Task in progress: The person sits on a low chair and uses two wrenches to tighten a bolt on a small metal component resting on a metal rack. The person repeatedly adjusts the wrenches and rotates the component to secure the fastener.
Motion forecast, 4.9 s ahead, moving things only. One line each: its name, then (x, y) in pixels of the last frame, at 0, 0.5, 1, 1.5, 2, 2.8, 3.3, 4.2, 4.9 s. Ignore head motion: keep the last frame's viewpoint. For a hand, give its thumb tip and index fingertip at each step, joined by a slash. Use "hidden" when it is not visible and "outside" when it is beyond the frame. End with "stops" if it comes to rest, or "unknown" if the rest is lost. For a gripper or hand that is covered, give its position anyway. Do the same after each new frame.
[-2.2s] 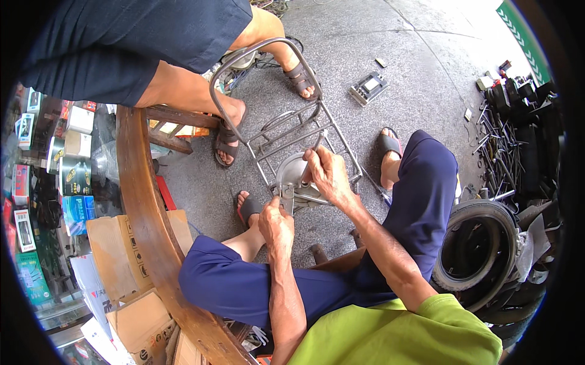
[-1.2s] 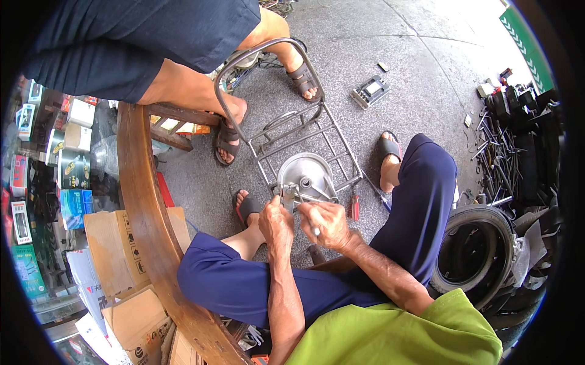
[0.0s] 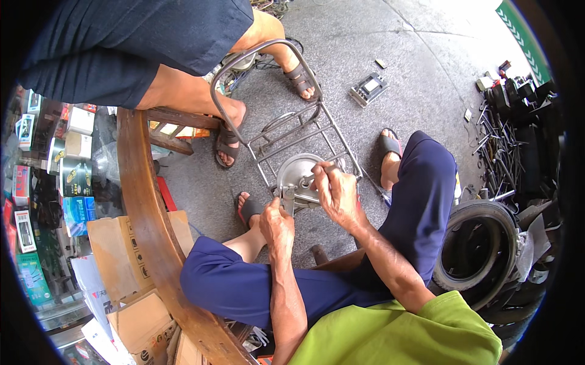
L-shaped metal socket wrench: (321, 174) (313, 212) (302, 155) (317, 170) (307, 218) (309, 217) (302, 185) (304, 151) (314, 207)
right hand: (317, 171)/(315, 171) (306, 208)/(303, 200) (296, 157)/(299, 165) (314, 164)/(313, 169) (302, 216)/(299, 206) (304, 213)/(301, 204) (297, 187)/(298, 183) (302, 150)/(300, 163) (304, 206)/(304, 196)

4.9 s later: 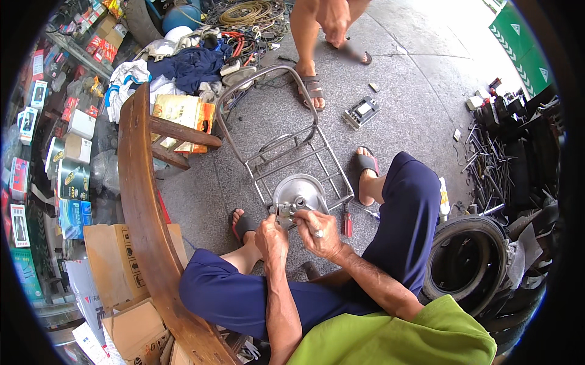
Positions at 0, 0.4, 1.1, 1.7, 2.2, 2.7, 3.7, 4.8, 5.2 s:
L-shaped metal socket wrench: (307, 224) (283, 218) (293, 173) (315, 188) (304, 228) (301, 240) (296, 236) (294, 175) (305, 181)
right hand: (297, 223)/(298, 213) (284, 223)/(290, 213) (288, 174)/(294, 182) (318, 176)/(313, 185) (296, 225)/(296, 216) (295, 235)/(293, 222) (289, 237)/(289, 221) (290, 180)/(296, 188) (302, 178)/(303, 187)

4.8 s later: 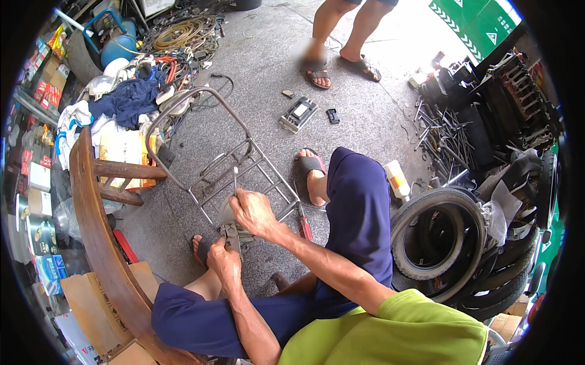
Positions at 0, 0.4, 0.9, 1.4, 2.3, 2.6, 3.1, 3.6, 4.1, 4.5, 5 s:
L-shaped metal socket wrench: (236, 193) (248, 197) (259, 239) (253, 244) (258, 224) (256, 243) (255, 254) (251, 253) (242, 247) stops
left hand: (227, 247)/(226, 236) (230, 247)/(227, 237) (228, 245)/(227, 242) (229, 246)/(228, 242) (229, 245)/(229, 241) (229, 246)/(230, 241) (229, 246)/(229, 242) (231, 242)/(231, 242) (241, 241)/(230, 242) (252, 245)/(228, 232) (246, 236)/(227, 232)
right hand: (233, 199)/(241, 205) (244, 194)/(248, 202) (251, 236)/(246, 230) (244, 244)/(241, 230) (252, 219)/(251, 216) (247, 240)/(243, 232) (249, 256)/(245, 239) (245, 254)/(241, 236) (237, 250)/(243, 246) (233, 249)/(240, 243) (233, 248)/(237, 241)

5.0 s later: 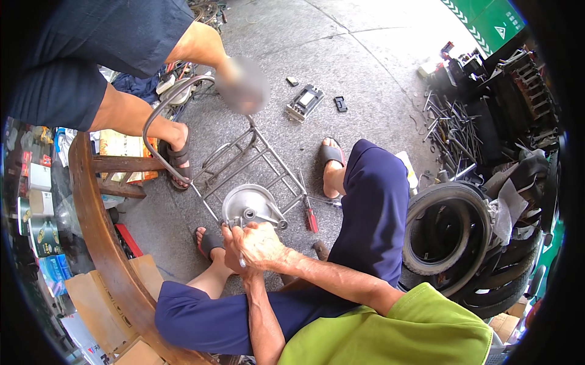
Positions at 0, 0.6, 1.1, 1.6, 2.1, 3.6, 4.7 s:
L-shaped metal socket wrench: (242, 245) (236, 190) (239, 184) (249, 183) (263, 238) (258, 252) (229, 221)
right hand: (236, 245)/(241, 237) (230, 191)/(235, 204) (234, 187)/(239, 199) (243, 183)/(248, 192) (254, 236)/(250, 230) (253, 255)/(247, 237) (227, 233)/(232, 222)

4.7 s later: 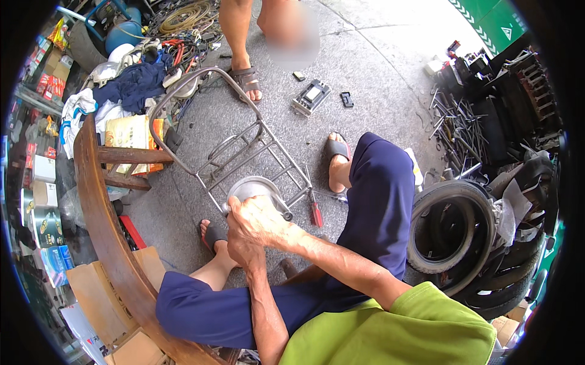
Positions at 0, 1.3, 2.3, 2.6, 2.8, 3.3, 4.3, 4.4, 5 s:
L-shaped metal socket wrench: (237, 211) (273, 218) (236, 187) (238, 176) (241, 171) (277, 187) (242, 201) (246, 187) (262, 177)
right hand: (234, 223)/(240, 212) (261, 217)/(261, 212) (234, 191)/(243, 192) (235, 177)/(244, 182) (236, 172)/(245, 178) (268, 183)/(266, 187) (237, 207)/(244, 201) (240, 194)/(246, 192) (258, 164)/(257, 172)

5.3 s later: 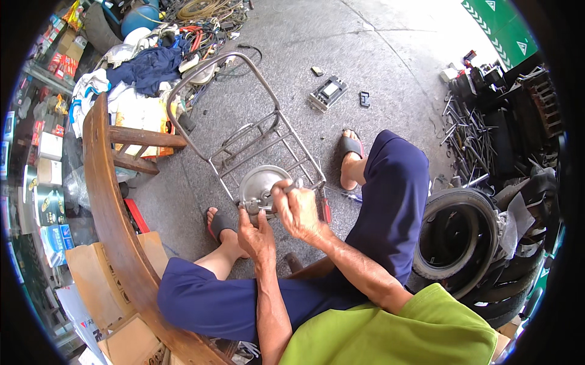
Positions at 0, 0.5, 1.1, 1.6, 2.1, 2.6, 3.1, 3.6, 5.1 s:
L-shaped metal socket wrench: (284, 191) (276, 220) (269, 233) (271, 232) (246, 177) (262, 159) (279, 211) (272, 219) (248, 168)
left hand: (263, 213)/(246, 204) (266, 213)/(253, 203) (265, 212)/(246, 203) (267, 212)/(247, 206) (264, 213)/(245, 206) (263, 212)/(244, 205) (265, 212)/(246, 204) (265, 211)/(249, 205) (267, 209)/(252, 219)
right hand: (276, 190)/(276, 188) (266, 221)/(266, 211) (265, 234)/(262, 217) (264, 230)/(261, 217) (247, 196)/(253, 184) (258, 159)/(261, 174) (270, 212)/(269, 207) (262, 221)/(261, 211) (241, 164)/(250, 164)

